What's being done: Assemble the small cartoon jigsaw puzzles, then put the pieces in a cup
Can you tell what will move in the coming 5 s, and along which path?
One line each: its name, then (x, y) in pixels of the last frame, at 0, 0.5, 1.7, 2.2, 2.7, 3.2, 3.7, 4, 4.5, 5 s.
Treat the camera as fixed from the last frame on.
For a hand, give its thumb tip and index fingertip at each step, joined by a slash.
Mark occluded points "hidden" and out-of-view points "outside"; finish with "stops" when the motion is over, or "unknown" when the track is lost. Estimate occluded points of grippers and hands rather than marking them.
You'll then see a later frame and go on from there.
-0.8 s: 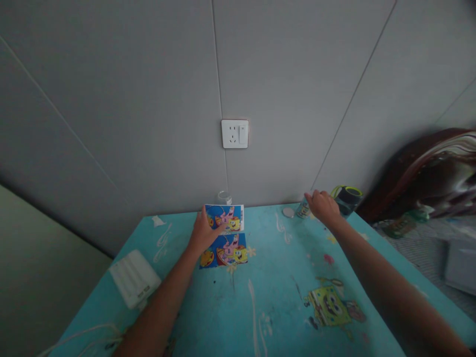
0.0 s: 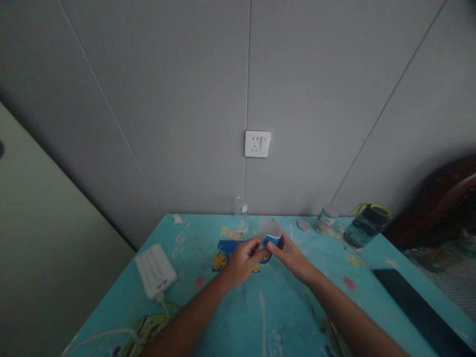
blue cartoon picture sheet: (271, 236) (287, 238) (300, 244) (305, 252) (294, 253) (277, 271) (237, 313) (240, 319) (256, 333) (256, 333)
open clear plastic cup: (241, 208) (240, 208) (284, 271) (286, 276) (279, 279) (272, 288) (237, 315) (240, 319) (256, 333) (256, 333)
small cartoon jigsaw puzzle: (232, 255) (232, 255) (232, 255) (232, 255) (232, 255) (232, 255) (232, 255) (236, 256) (242, 268) (246, 270)
left hand: (269, 251)/(271, 249) (247, 216)/(231, 199) (293, 287)/(282, 244) (291, 289)/(284, 252) (285, 292)/(272, 251) (279, 300)/(259, 253) (247, 328)/(238, 321) (247, 343)/(235, 330) outside/(216, 279) (243, 260)/(245, 251)
right hand: (268, 244)/(268, 219) (282, 233)/(286, 223) (288, 234)/(296, 223) (293, 242)/(299, 232) (294, 250)/(286, 246) (284, 280)/(296, 238) (275, 271)/(263, 261) (248, 268)/(247, 243) (258, 264)/(257, 255) (258, 260)/(256, 260)

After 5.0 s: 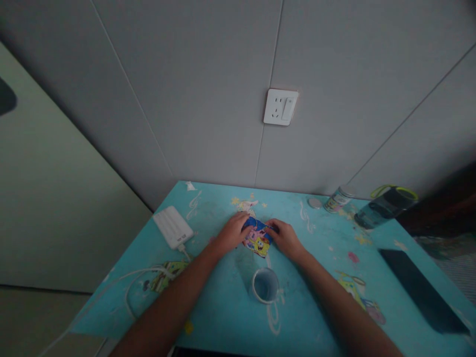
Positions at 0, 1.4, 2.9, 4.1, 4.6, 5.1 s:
small cartoon jigsaw puzzle: (255, 236) (262, 231) (257, 239) (253, 247) (260, 239) (258, 240)
left hand: (252, 227)/(254, 220) (251, 218)/(250, 218) (259, 227)/(262, 234) (258, 229)/(261, 242) (263, 235)/(261, 245) (264, 233)/(263, 239)
right hand: (267, 229)/(264, 229) (275, 223)/(272, 226) (261, 229)/(259, 233) (260, 230)/(255, 228) (266, 217)/(264, 221) (262, 222)/(261, 226)

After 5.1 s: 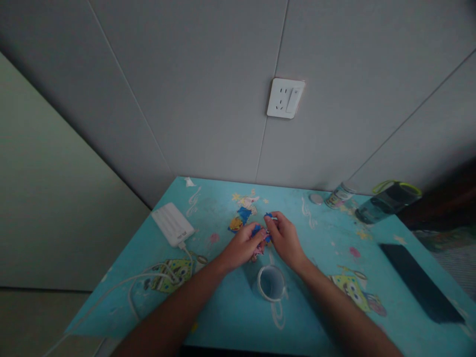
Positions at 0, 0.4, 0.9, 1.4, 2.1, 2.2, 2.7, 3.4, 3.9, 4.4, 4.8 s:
small cartoon jigsaw puzzle: (262, 237) (263, 237) (261, 237) (261, 238) (260, 238) (260, 238) (261, 235) (258, 235) (252, 233) (257, 232) (262, 243)
left hand: (268, 230)/(266, 236) (266, 228)/(264, 235) (261, 224)/(261, 232) (262, 227)/(261, 236) (263, 228)/(261, 237) (263, 228)/(261, 238) (264, 228)/(261, 238) (267, 228)/(260, 235) (252, 215)/(255, 225) (265, 219)/(267, 230) (273, 239)/(269, 253)
right hand: (266, 219)/(265, 222) (273, 212)/(271, 216) (274, 236)/(277, 250) (274, 266)/(281, 285) (269, 262)/(250, 256) (269, 263)/(250, 259) (272, 270)/(249, 256) (267, 234)/(261, 236) (278, 276)/(264, 270) (263, 263)/(258, 245) (277, 271)/(272, 275)

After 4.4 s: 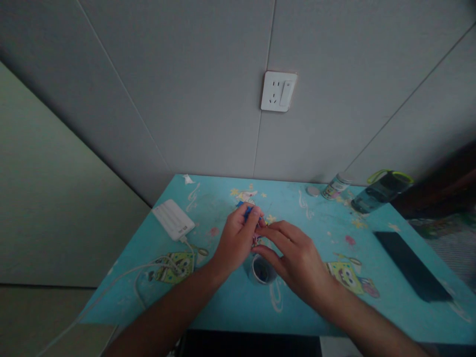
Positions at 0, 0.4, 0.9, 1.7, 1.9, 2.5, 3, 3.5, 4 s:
small cartoon jigsaw puzzle: (254, 222) (259, 233) (263, 231) (267, 236) (270, 243) (263, 228) stops
left hand: (260, 209)/(262, 220) (268, 228)/(265, 241) (271, 227)/(264, 243) (281, 235)/(275, 251) (286, 247)/(282, 258) (287, 285)/(291, 266) (283, 293)/(287, 261) (285, 291)/(287, 266) (273, 268)/(273, 266)
right hand: (259, 250)/(254, 233) (273, 257)/(268, 261) (274, 272)/(266, 273) (287, 265)/(272, 258) (295, 261)/(278, 252) (295, 264)/(282, 264) (291, 266)/(279, 260) (291, 266)/(275, 250) (291, 262)/(274, 249)

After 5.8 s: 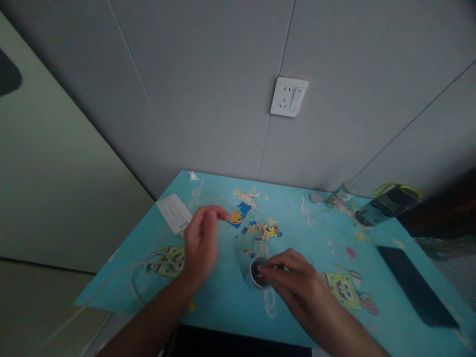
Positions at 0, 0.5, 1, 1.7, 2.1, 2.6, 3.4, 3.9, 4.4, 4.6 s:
small cartoon jigsaw puzzle: (257, 227) (261, 229) (257, 227) (260, 230) (258, 229) (247, 226) stops
left hand: (217, 215)/(226, 213) (251, 251)/(255, 232) (250, 248)/(254, 248) (261, 235)/(267, 228) (253, 231)/(258, 224) (224, 249)/(231, 244) (222, 257)/(230, 252) (222, 256)/(229, 254) (240, 252)/(251, 244) (244, 255)/(252, 244)
right hand: (272, 284)/(256, 278) (273, 237)/(271, 224) (272, 234)/(272, 231) (269, 234)/(260, 229) (273, 235)/(268, 230) (279, 245)/(271, 238) (266, 230)/(267, 231) (266, 238)/(261, 233) (272, 237)/(269, 235) (272, 243)/(268, 238)

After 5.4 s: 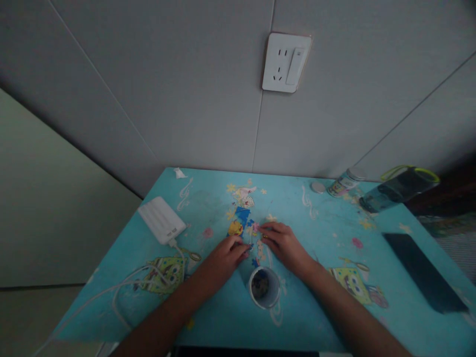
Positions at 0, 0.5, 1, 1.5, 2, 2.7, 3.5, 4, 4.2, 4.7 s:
small cartoon jigsaw puzzle: (245, 224) (245, 224) (245, 224) (245, 224) (245, 224) (239, 225) (251, 232) (253, 229) (253, 229) (257, 230)
left hand: (246, 256)/(252, 248) (244, 258)/(250, 260) (240, 257)/(243, 260) (239, 257)/(244, 260) (262, 302)/(273, 303) (274, 293)/(279, 299) (260, 295)/(263, 296) (253, 270)/(261, 271) (246, 224)/(250, 212) (247, 221)/(248, 214)
right hand: (264, 239)/(256, 230) (266, 240)/(265, 236) (272, 238)/(267, 237) (270, 301)/(253, 290) (286, 250)/(281, 246) (235, 236)/(234, 215) (257, 227)/(253, 215) (260, 222)/(260, 219) (261, 221)/(259, 217) (268, 215)/(266, 216)

